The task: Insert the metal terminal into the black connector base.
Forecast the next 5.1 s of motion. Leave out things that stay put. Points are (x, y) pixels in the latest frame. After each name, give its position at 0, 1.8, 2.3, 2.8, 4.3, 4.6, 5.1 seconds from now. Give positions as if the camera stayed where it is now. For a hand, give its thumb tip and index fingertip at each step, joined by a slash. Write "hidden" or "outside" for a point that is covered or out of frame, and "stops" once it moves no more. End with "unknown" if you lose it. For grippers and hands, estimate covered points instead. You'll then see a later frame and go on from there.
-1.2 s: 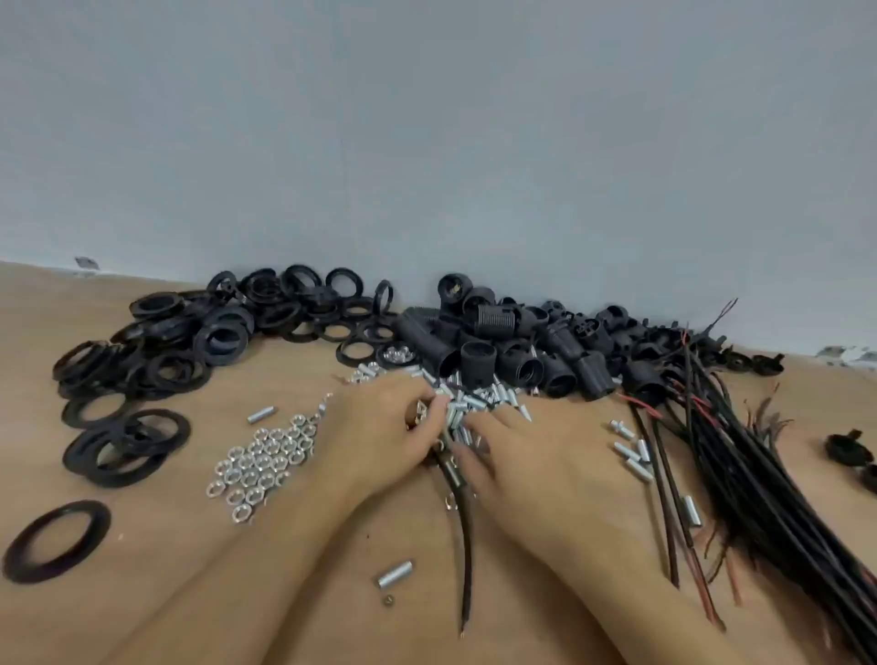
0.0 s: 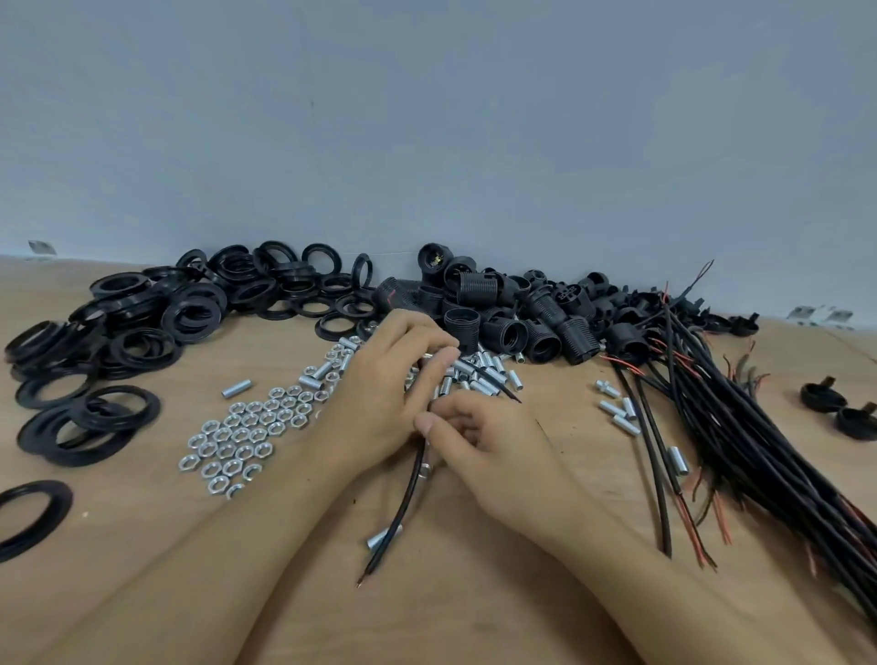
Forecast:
black two-core cable: (422, 450) (606, 549) stops
silver threaded tube: (384, 536) (384, 536) (430, 501) (479, 462) (448, 464) stops
silver threaded tube: hidden hidden hidden hidden (507, 406) (505, 393) (475, 382)
silver hex nut: hidden hidden hidden hidden hidden (434, 390) (464, 376)
right hand: (417, 417)/(423, 443) (567, 359)/(571, 363) (522, 381)/(526, 391) (564, 357)/(567, 368) (502, 400)/(493, 401) (514, 393)/(501, 382) (487, 385)/(477, 371)

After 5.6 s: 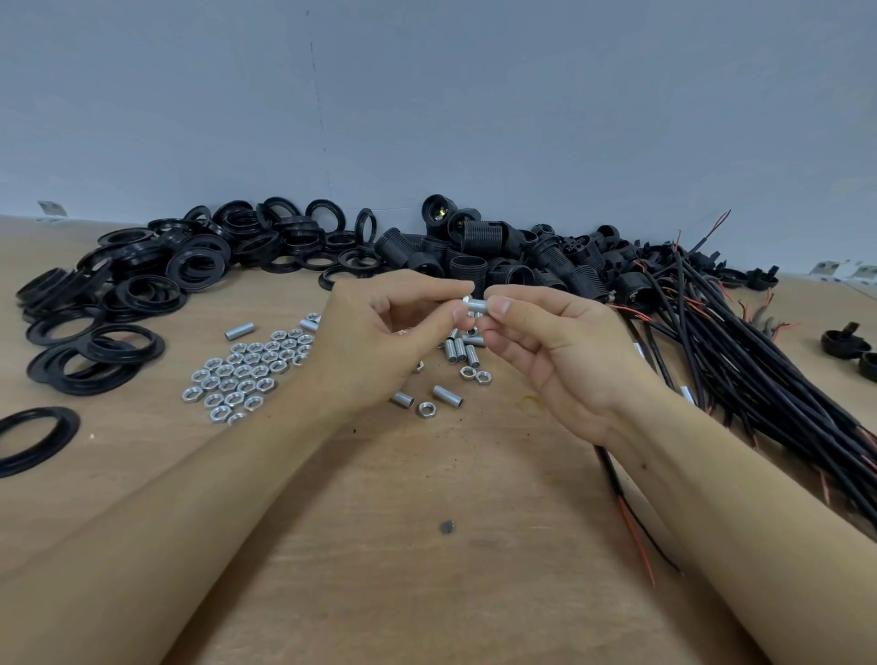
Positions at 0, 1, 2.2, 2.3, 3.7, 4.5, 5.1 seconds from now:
left hand: (460, 310)/(471, 283) (449, 290)/(466, 285) (456, 297)/(464, 281) (456, 302)/(464, 281) (455, 303)/(464, 294) (440, 295)/(446, 243) (458, 310)/(455, 243)
right hand: (492, 307)/(486, 298) (482, 308)/(481, 290) (483, 306)/(474, 304) (487, 304)/(477, 309) (478, 304)/(484, 331) (504, 288)/(490, 330) (499, 290)/(484, 332)

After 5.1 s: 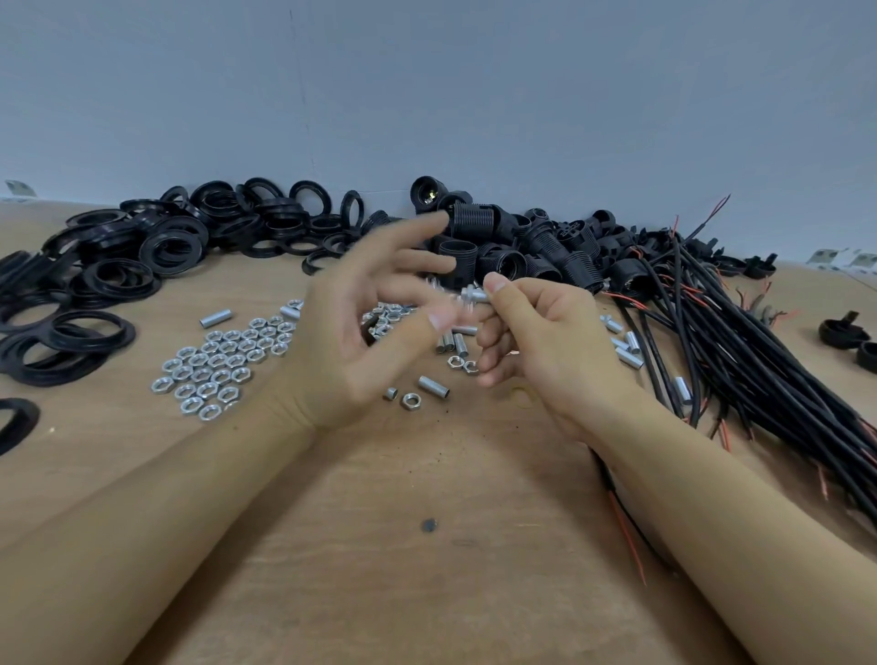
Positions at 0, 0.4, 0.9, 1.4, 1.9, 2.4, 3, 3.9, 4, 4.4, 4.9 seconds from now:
silver threaded tube: (476, 293) (480, 292) (477, 292) (476, 298) (470, 281) (467, 292) (481, 299) (463, 298) (476, 276) (461, 311) hidden
black plastic socket cap: (377, 344) (377, 344) (377, 344) (355, 336) (410, 263) (438, 301) (418, 317) (378, 309) (378, 309) hidden hidden
left hand: (442, 295)/(441, 224) (430, 269)/(420, 220) (314, 288)/(314, 279) (396, 349)/(398, 322) (422, 289)/(409, 282) (465, 335)/(448, 287) (447, 339)/(430, 308) (408, 218)/(405, 213) (465, 183)/(464, 188) (554, 218)/(534, 224) (546, 216)/(540, 221)
right hand: (489, 275)/(473, 320) (492, 271)/(478, 317) (488, 285)/(487, 316) (479, 294)/(479, 309) (479, 284)/(472, 288) (474, 295)/(472, 297) (490, 299)/(492, 301) (460, 298)/(460, 298) (474, 284)/(474, 284) (457, 317)/(459, 321) (455, 318)/(455, 322)

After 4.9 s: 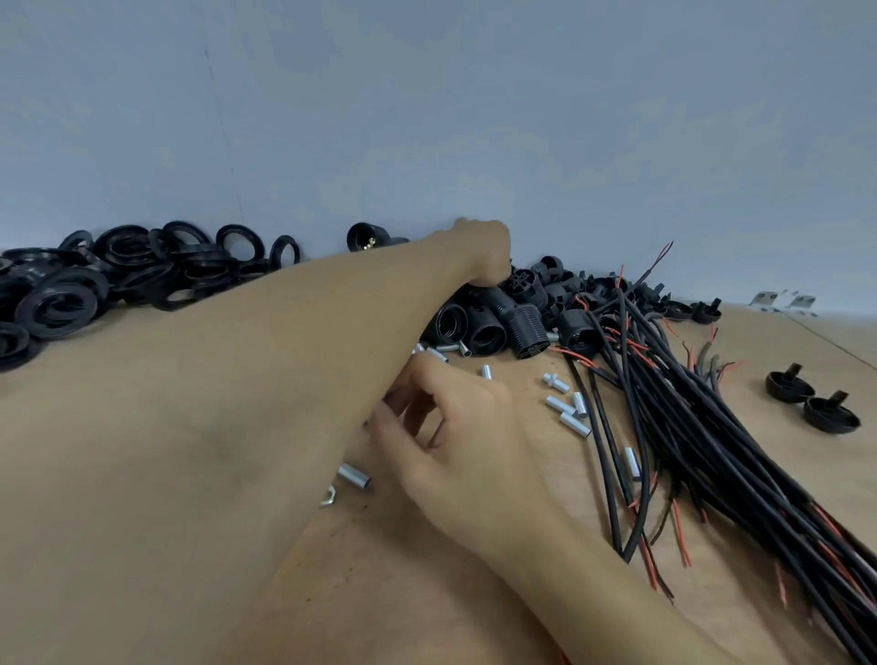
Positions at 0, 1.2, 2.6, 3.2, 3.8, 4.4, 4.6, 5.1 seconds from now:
black plastic socket cap: (508, 271) (322, 401) (335, 408) (332, 409) (327, 414) (312, 422) (296, 417) (297, 414)
left hand: (493, 262)/(485, 268) (305, 411)/(326, 369) (318, 425)/(331, 369) (315, 428)/(329, 369) (312, 431)/(327, 376) (305, 433)/(308, 386) (293, 426)/(294, 380) (290, 423)/(296, 378)
right hand: (371, 399)/(371, 404) (366, 401)/(359, 406) (362, 378)/(381, 447) (360, 379)/(378, 429) (362, 378)/(393, 460) (377, 348)/(409, 431) (564, 362)/(592, 385) (602, 389)/(604, 394)

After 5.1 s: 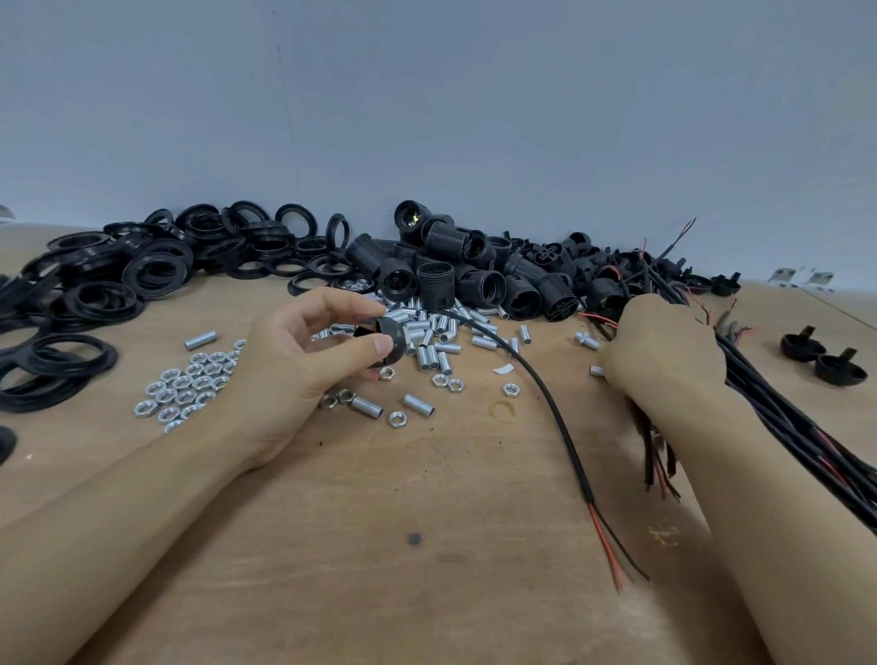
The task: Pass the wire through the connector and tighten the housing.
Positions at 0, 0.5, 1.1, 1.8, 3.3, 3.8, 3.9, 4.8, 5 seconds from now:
black plastic socket cap: (388, 340) (370, 318) (405, 345) (413, 342) (391, 319) stops
black two-core cable: (655, 441) (631, 300) (597, 262) (610, 246) (597, 249) (600, 248) (600, 246) (575, 255) (581, 253)
left hand: (385, 345)/(384, 313) (356, 323)/(357, 300) (394, 330)/(421, 341) (399, 353)/(427, 337) (394, 347)/(391, 307) (385, 342)/(395, 305) (383, 343)/(394, 306) (398, 355)/(390, 309) (404, 346)/(387, 297)
right hand: (629, 343)/(632, 344) (587, 245)/(568, 244) (607, 235)/(599, 252) (657, 202)/(651, 218) (644, 195)/(646, 213) (656, 192)/(655, 208) (655, 193)/(654, 208) (607, 207)/(612, 219) (593, 208)/(582, 240)

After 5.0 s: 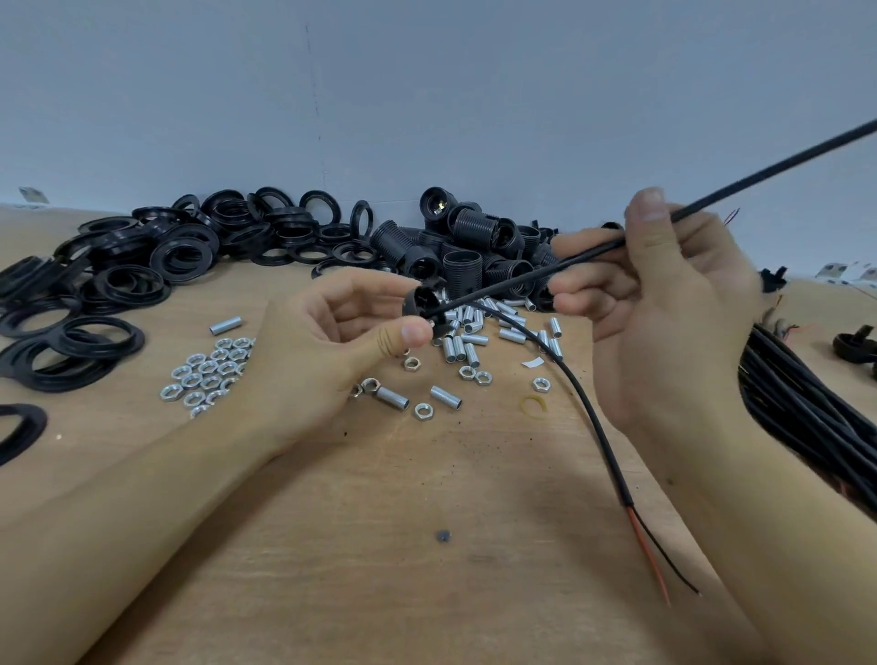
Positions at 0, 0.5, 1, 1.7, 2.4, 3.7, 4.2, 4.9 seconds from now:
silver threaded tube: hidden hidden (568, 312) (580, 372) hidden hidden (537, 414) (551, 417)
black plastic socket cap: (426, 310) (441, 329) (596, 303) (560, 348) (493, 384) (506, 391) (515, 390) (527, 393)
black two-core cable: (630, 239) (555, 297) (525, 323) (649, 481) (605, 522) (611, 533) (612, 545) (626, 548)
black threaded socket body: (463, 271) (463, 271) (463, 271) (467, 270) (385, 337) (391, 369) stops
left hand: (435, 334)/(416, 284) (446, 341)/(446, 285) (446, 345)/(457, 318) (487, 279)/(466, 255) (426, 279)/(424, 309) (429, 285)/(446, 324) (411, 265)/(435, 334) (407, 263)/(428, 347)
right hand: (647, 189)/(633, 223) (453, 300)/(440, 321) (604, 259)/(584, 266) (528, 301)/(518, 314) (445, 319)/(443, 327) (456, 311)/(452, 335) (447, 321)/(451, 330) (457, 302)/(457, 327)

